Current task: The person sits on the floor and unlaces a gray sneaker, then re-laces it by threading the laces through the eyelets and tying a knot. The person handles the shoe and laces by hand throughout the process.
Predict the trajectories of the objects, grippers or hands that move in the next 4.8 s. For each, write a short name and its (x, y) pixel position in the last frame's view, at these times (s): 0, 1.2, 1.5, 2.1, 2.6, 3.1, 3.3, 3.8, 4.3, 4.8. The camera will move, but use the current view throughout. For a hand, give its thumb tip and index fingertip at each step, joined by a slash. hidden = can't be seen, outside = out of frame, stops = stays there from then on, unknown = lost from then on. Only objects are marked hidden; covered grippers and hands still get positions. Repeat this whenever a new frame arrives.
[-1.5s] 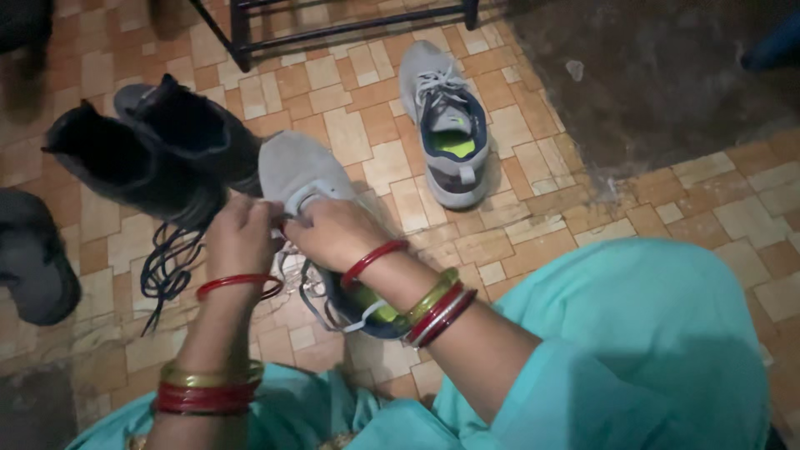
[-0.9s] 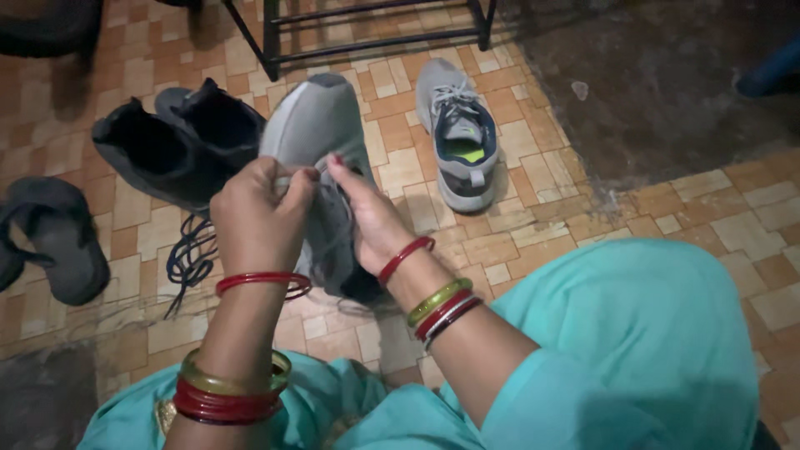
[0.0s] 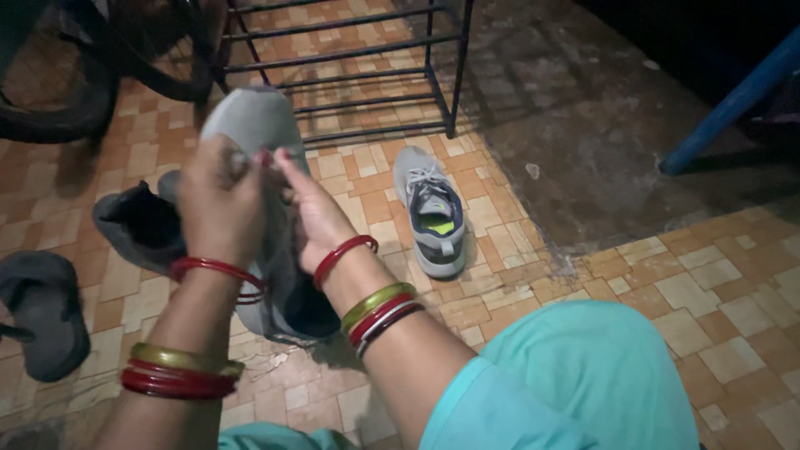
gray sneaker with green insole: (272, 212) (318, 186) (305, 190) (323, 188) (331, 180) (309, 173) (286, 177) (281, 188) (318, 216) (331, 235)
light gray shoelace: (275, 250) (292, 294) (296, 296) (306, 261) (294, 270) (305, 321) (307, 332) (301, 335) (342, 308) (342, 308)
left hand: (260, 155)/(240, 169) (300, 202)/(257, 174) (301, 179)/(285, 190) (303, 216)/(303, 222) (250, 298)/(272, 294) (304, 228)/(259, 226) (302, 180)/(270, 198) (285, 192)/(275, 197) (302, 210)/(283, 203) (328, 274)/(303, 240)
right hand: (287, 163)/(265, 181) (320, 132)/(308, 143) (307, 145)/(297, 148) (325, 141)/(312, 147) (330, 132)/(322, 136) (312, 136)/(305, 137) (288, 138)/(280, 139) (282, 154)/(272, 159) (323, 155)/(301, 177) (325, 154)/(311, 197)

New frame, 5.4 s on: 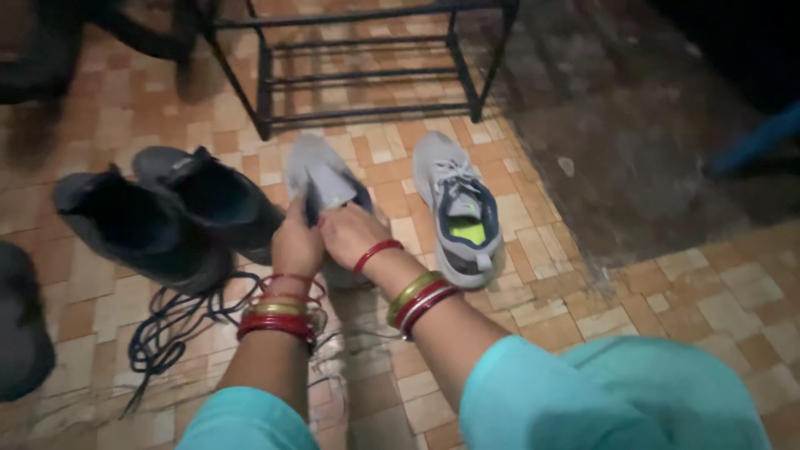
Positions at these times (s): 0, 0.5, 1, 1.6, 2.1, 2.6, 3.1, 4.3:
gray sneaker with green insole: (328, 198) (325, 185) (325, 201) (322, 209) (339, 161) stops
gray sneaker with green insole: (456, 209) (456, 209) (456, 209) (450, 204) (461, 220) (434, 157) (383, 188) (254, 299)
light gray shoelace: (325, 356) (325, 356) (325, 356) (325, 356) (325, 356) (325, 356) (301, 365) (218, 383)
light gray shoelace: (452, 176) (452, 176) (452, 176) (452, 176) (452, 176) (427, 97) (365, 118) (236, 255)
left hand: (316, 220)/(298, 191) (320, 238)/(311, 206) (333, 281)/(322, 228) (344, 286)/(318, 224) (358, 291)/(355, 239) (350, 314)/(340, 268) (391, 365)/(363, 317) (53, 260)/(72, 260)
right hand: (327, 224)/(328, 231) (337, 248)/(331, 210) (353, 287)/(340, 237) (439, 260)/(456, 229) (412, 276)/(422, 260) (390, 249)/(408, 225) (357, 288)/(372, 262) (300, 384)/(302, 349)

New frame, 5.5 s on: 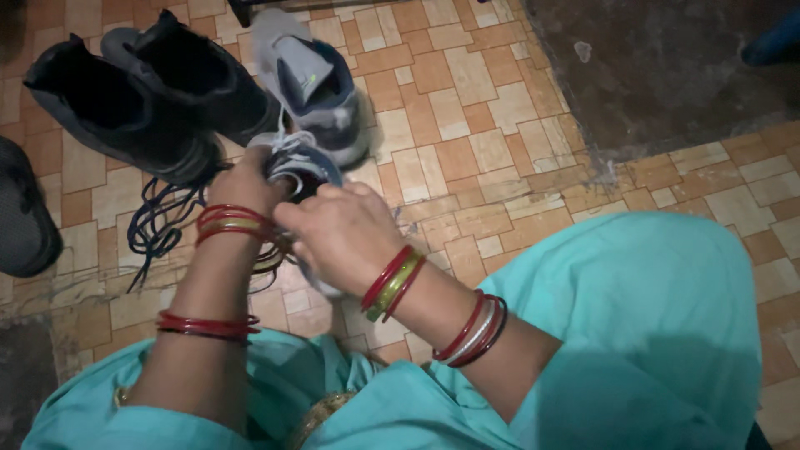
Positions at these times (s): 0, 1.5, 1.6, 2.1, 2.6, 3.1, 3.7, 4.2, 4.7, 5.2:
gray sneaker with green insole: (298, 188) (330, 132) (329, 129) (323, 131) (325, 139) (325, 163) (331, 178) stops
light gray shoelace: hidden (252, 198) (235, 185) (199, 195) stops
light gray shoelace: (285, 144) (316, 89) (314, 86) (311, 88) (322, 102) (328, 110) (323, 117) (306, 114) (323, 104) (329, 113)
left hand: (288, 185)/(270, 153) (215, 142)/(203, 141) (190, 119)/(177, 115) (300, 97)/(285, 64) (324, 166)/(330, 134) (312, 133)/(308, 136) (302, 154)/(300, 142) (308, 142)/(303, 135) (316, 132)/(301, 127) (313, 137)/(310, 140)
right hand: (300, 247)/(295, 227) (342, 212)/(345, 185) (341, 210)/(347, 186) (354, 221)/(346, 197) (351, 226)/(351, 206) (331, 164)/(327, 143) (320, 152)/(318, 132) (317, 126)/(318, 125) (323, 129)/(327, 134) (330, 148)/(318, 125)

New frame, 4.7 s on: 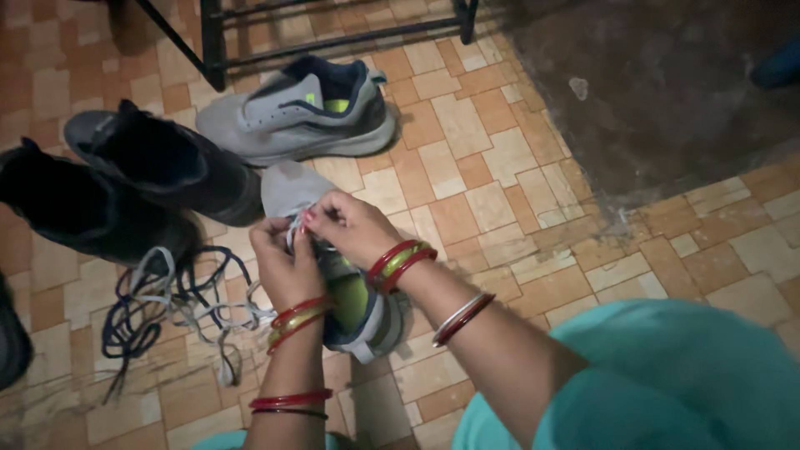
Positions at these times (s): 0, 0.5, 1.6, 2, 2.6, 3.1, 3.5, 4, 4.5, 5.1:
gray sneaker with green insole: (331, 260) (331, 260) (331, 260) (331, 260) (322, 263) (319, 240) (310, 228) (326, 216) (323, 217) (307, 224)
light gray shoelace: (301, 225) (308, 244) (349, 256) (343, 267) (294, 291) (294, 291) (294, 291) (290, 189) (304, 181) (288, 181)
left hand: (302, 224)/(284, 221) (298, 235)/(295, 235) (298, 237)/(303, 246) (222, 258)/(240, 261) (197, 302)/(126, 331) (323, 322)/(293, 303) (283, 295)/(274, 271) (297, 269)/(274, 237) (294, 215)/(288, 187) (269, 217)/(262, 205)
right hand: (310, 219)/(316, 222) (319, 239)/(305, 213) (388, 194)/(389, 189) (454, 133)/(452, 127) (331, 289)/(322, 240) (348, 333)/(367, 261) (329, 314)/(339, 233) (316, 238)/(301, 208) (317, 212)/(309, 202) (303, 196)/(308, 188)

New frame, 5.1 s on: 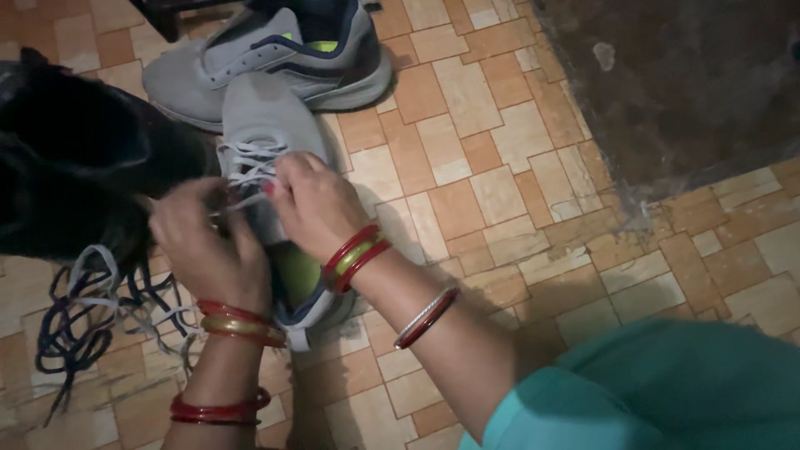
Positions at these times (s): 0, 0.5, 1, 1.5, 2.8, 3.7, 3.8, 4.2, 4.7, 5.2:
light gray shoelace: (252, 169) (252, 168) (252, 168) (254, 164) (258, 185) (272, 180) (278, 179) (264, 186) (246, 193) (252, 181)
left hand: (233, 209)/(223, 194) (256, 193)/(243, 192) (242, 183)/(236, 183) (268, 193)/(258, 189) (256, 235)/(257, 211) (264, 225)/(264, 215) (270, 222)/(270, 212) (245, 234)/(245, 238) (250, 216)/(221, 184) (303, 208)/(289, 206)
right hand: (276, 181)/(281, 172) (276, 173)/(286, 174) (277, 174)/(279, 180) (302, 192)/(299, 183) (298, 161)/(292, 146) (285, 241)/(284, 198) (289, 233)/(285, 197) (310, 214)/(318, 191) (295, 218)/(312, 182) (312, 206)/(322, 202)

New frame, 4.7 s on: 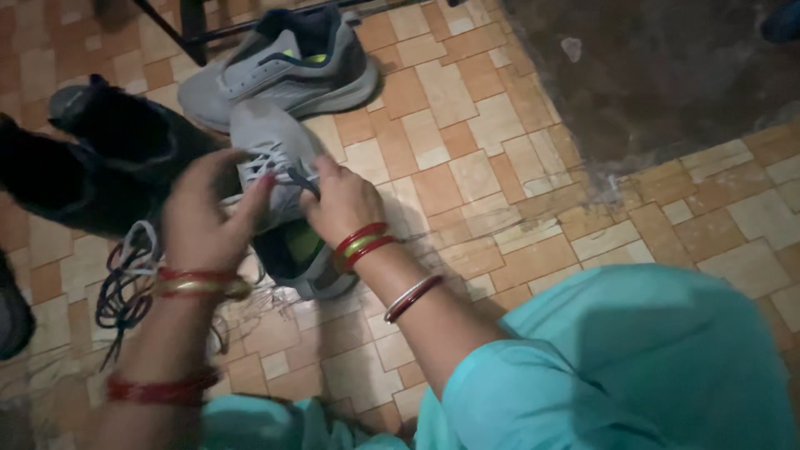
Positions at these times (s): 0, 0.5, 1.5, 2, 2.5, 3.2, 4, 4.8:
gray sneaker with green insole: (290, 200) (294, 193) (298, 204) (298, 208) (295, 206) (307, 212) (295, 205) (293, 202)
light gray shoelace: (262, 167) (272, 167) (287, 190) (276, 179) (275, 179) (277, 191) (274, 178) (278, 181)
left hand: (265, 184)/(245, 162) (313, 189)/(303, 189) (267, 280)/(272, 270) (310, 191)/(297, 195) (301, 210)/(303, 203) (237, 250)/(249, 249) (278, 227)/(253, 225) (267, 214)/(260, 219)
right hand: (304, 191)/(317, 163) (318, 183)/(328, 182) (322, 186)/(330, 187) (316, 193)/(323, 189) (316, 193)/(320, 183) (321, 183)/(330, 171) (310, 226)/(282, 200) (285, 219)/(291, 216)

